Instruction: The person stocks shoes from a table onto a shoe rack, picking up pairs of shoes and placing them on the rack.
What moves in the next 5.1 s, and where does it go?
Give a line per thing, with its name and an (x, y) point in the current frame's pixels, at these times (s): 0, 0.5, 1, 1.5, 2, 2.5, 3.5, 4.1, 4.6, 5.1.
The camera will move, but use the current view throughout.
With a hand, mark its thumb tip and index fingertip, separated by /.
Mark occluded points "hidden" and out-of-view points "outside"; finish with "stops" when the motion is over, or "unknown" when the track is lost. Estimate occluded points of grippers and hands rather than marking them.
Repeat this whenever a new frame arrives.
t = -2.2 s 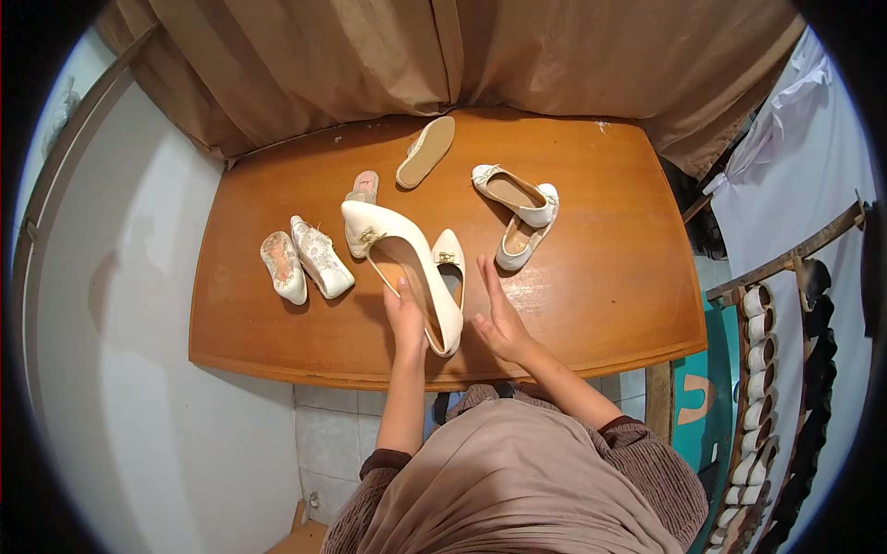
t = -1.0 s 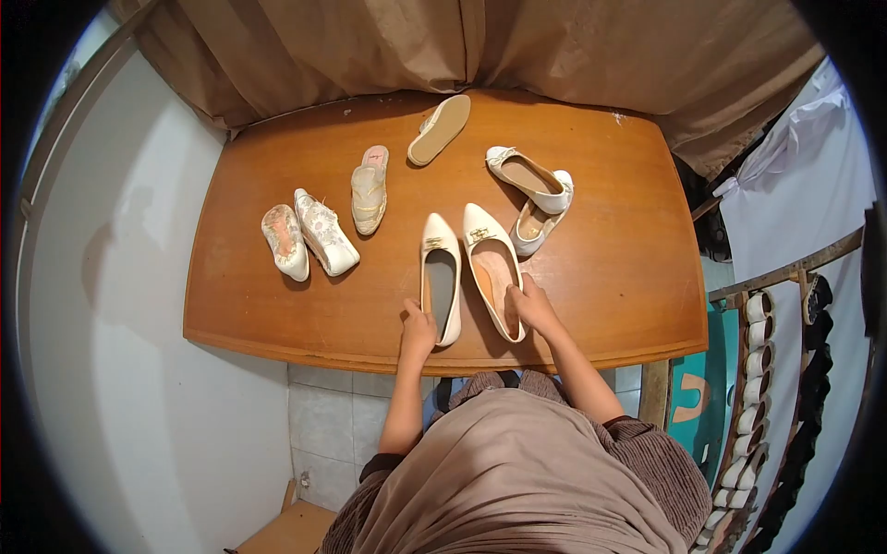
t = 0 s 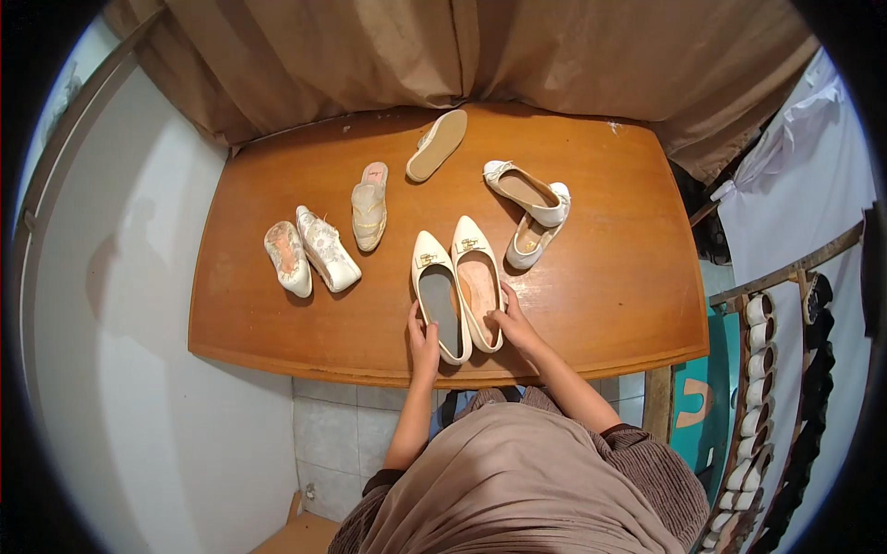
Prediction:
cream pointed flat with peach insole: (477, 281) (520, 291) (618, 376) (651, 504) outside outside hidden hidden hidden hidden
cream pointed flat with gray insole: (438, 295) (481, 297) (595, 373) (649, 497) outside outside hidden hidden hidden hidden
left hand: (433, 324)/(418, 302) (465, 326)/(452, 303) (561, 385)/(560, 359) (623, 495)/(632, 477) outside/(642, 543) outside unknown
right hand: (491, 313)/(499, 285) (523, 332)/(540, 308) (603, 412)/(620, 396) (631, 523)/(639, 518) outside outside unknown

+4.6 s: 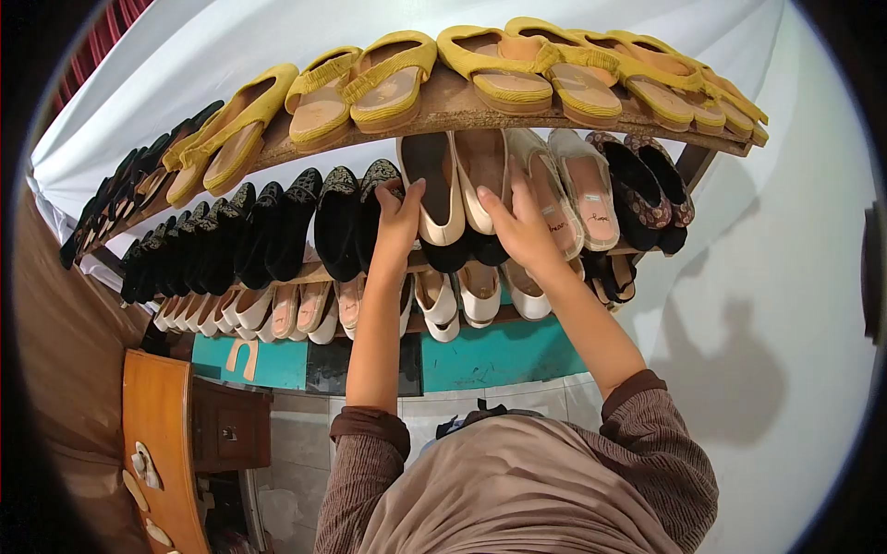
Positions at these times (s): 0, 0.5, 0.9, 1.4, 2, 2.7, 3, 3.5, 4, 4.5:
cream pointed flat with peach insole: (482, 169) (485, 169) (482, 167) (453, 166) (450, 167) (438, 192) (438, 192) (438, 192) (438, 192) hidden
cream pointed flat with gray insole: (432, 177) (424, 179) (414, 178) (396, 169) (401, 172) (404, 200) (404, 200) (404, 200) (404, 200) hidden
left hand: (423, 179)/(404, 182) (412, 187)/(386, 183) (445, 210)/(422, 188) (416, 197)/(409, 181) (435, 235)/(420, 199) (388, 287)/(376, 269) (348, 375)/(342, 369) (294, 523)/(290, 522) outside outside
right hand: (481, 191)/(508, 160) (476, 218)/(500, 170) (474, 229)/(483, 198) (452, 223)/(456, 200) (452, 233)/(456, 211) (411, 285)/(414, 278) (362, 371)/(362, 365) (276, 497)/(274, 493) outside/(250, 553) (196, 546)/(193, 544)

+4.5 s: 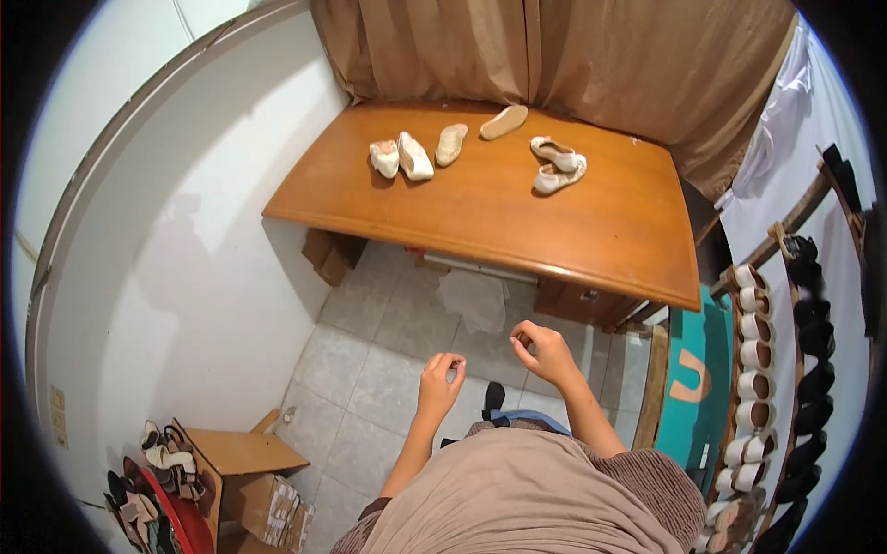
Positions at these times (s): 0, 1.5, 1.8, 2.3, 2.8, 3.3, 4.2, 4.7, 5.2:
white ballet flat with bow: (554, 152) (554, 152) (541, 166) (472, 156) (463, 169) (474, 167) (527, 176) (593, 198) (535, 192)
white ballet flat with bow: (560, 176) (560, 176) (560, 176) (560, 176) (560, 176) (560, 176) (560, 176) (540, 178) (503, 172)
left hand: (462, 365)/(460, 362) (457, 177)/(457, 176) (451, 183)/(451, 184) (459, 158)/(459, 160) (450, 152)/(456, 158) (459, 165)/(466, 173) (497, 163)/(502, 177) (527, 197)/(522, 197) (492, 204)/(489, 201)
right hand: (515, 344)/(519, 340) (542, 185)/(547, 185) (549, 179)/(556, 169) (485, 174)/(487, 167) (470, 155)/(480, 147) (482, 150)/(491, 148) (533, 180)/(535, 177) (594, 201)/(595, 200) (542, 192)/(539, 194)

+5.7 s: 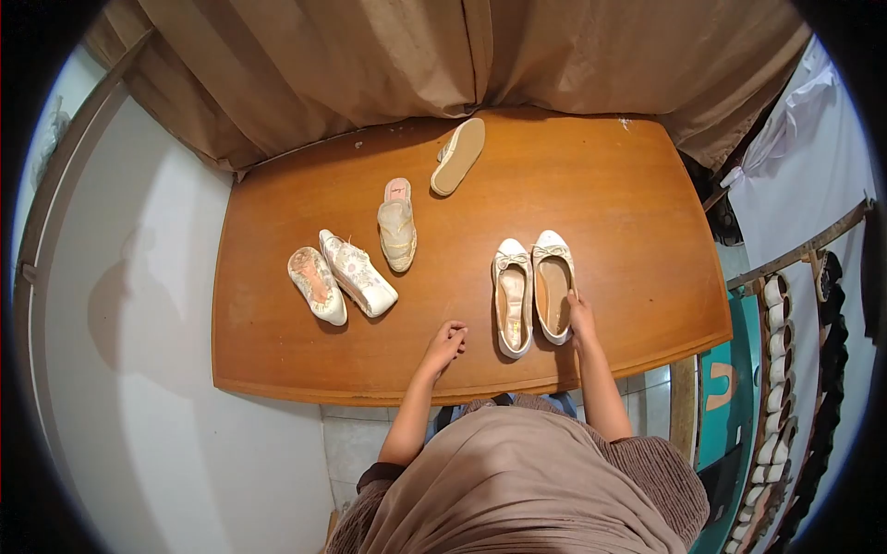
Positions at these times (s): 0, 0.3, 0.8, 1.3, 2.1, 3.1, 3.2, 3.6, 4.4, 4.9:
white ballet flat with bow: (554, 285) (533, 287) (505, 297) (503, 294) (505, 296) (510, 298) (511, 299) (510, 300) (508, 301) (517, 292)
white ballet flat with bow: (513, 298) (513, 298) (464, 311) (459, 305) (466, 313) (467, 311) (467, 311) (466, 313) (466, 317) (475, 310)
left hand: (465, 329)/(466, 327) (464, 326)/(462, 325) (455, 322)/(453, 314) (477, 318)/(465, 303) (450, 323)/(443, 314) (455, 319)/(454, 309) (453, 319)/(453, 310) (453, 317)/(447, 307) (455, 302)/(449, 301) (449, 316)/(458, 318)
right hand: (568, 293)/(561, 288) (547, 297)/(542, 301) (520, 320)/(523, 297) (498, 312)/(506, 295) (484, 327)/(500, 325) (483, 306)/(498, 312) (488, 306)/(498, 313) (490, 308)/(498, 311) (485, 313)/(500, 315) (501, 314)/(506, 314)

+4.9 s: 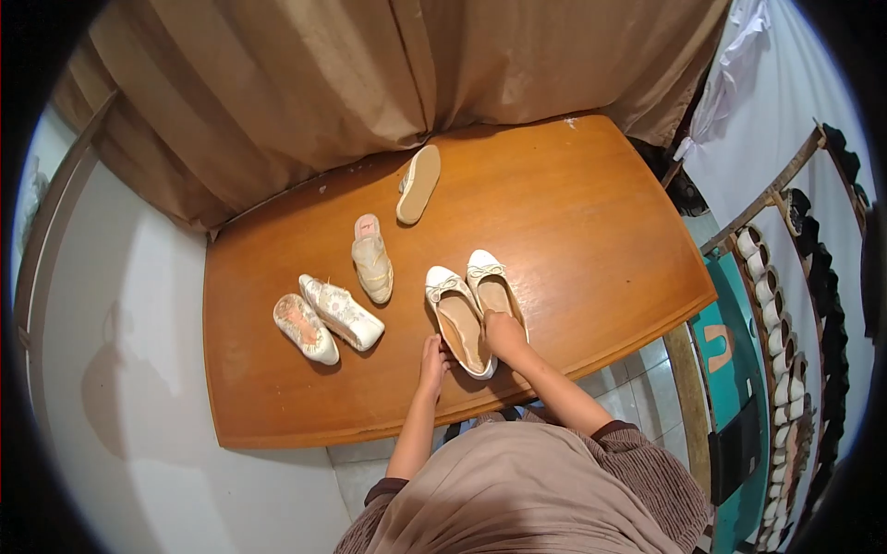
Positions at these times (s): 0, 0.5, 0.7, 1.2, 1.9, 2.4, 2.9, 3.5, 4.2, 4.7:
white ballet flat with bow: (496, 299) (590, 325) (672, 376) (751, 478) hidden hidden hidden hidden hidden hidden
white ballet flat with bow: (459, 321) (546, 341) (626, 378) (732, 464) hidden hidden hidden hidden hidden hidden
left hand: (436, 336)/(445, 336) (517, 328)/(543, 325) (587, 359)/(610, 363) (700, 432)/(708, 440) (793, 486)/(785, 485) unknown
right hand: (485, 323)/(490, 323) (557, 353)/(565, 349) (623, 394)/(630, 389) (704, 483)/(707, 483) (785, 507)/(783, 511) unknown

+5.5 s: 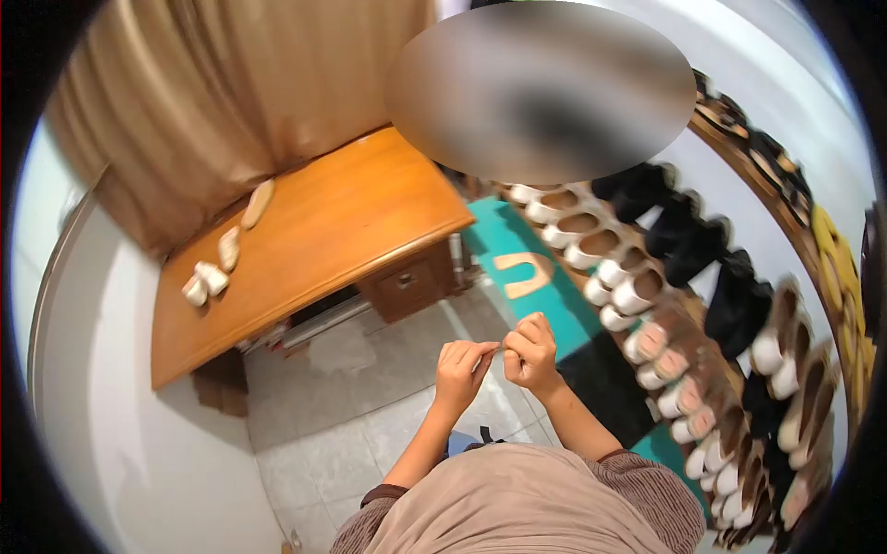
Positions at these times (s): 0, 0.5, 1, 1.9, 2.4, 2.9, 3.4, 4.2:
beige mule with pink insole: (258, 204) (258, 204) (258, 204) (258, 204) (257, 203) (258, 227) (267, 250) (260, 248)
left hand: (493, 353)/(493, 346) (303, 360)/(301, 358) (260, 334)/(260, 336) (247, 236)/(245, 239) (258, 219)/(256, 223) (265, 258)/(263, 247) (270, 266)/(264, 259) (266, 252)/(257, 239)
right hand: (508, 349)/(509, 348) (315, 333)/(299, 309) (294, 317)/(300, 312) (268, 229)/(272, 228) (300, 225)/(305, 225) (285, 241)/(290, 242) (277, 260)/(285, 242) (268, 250)/(263, 235)

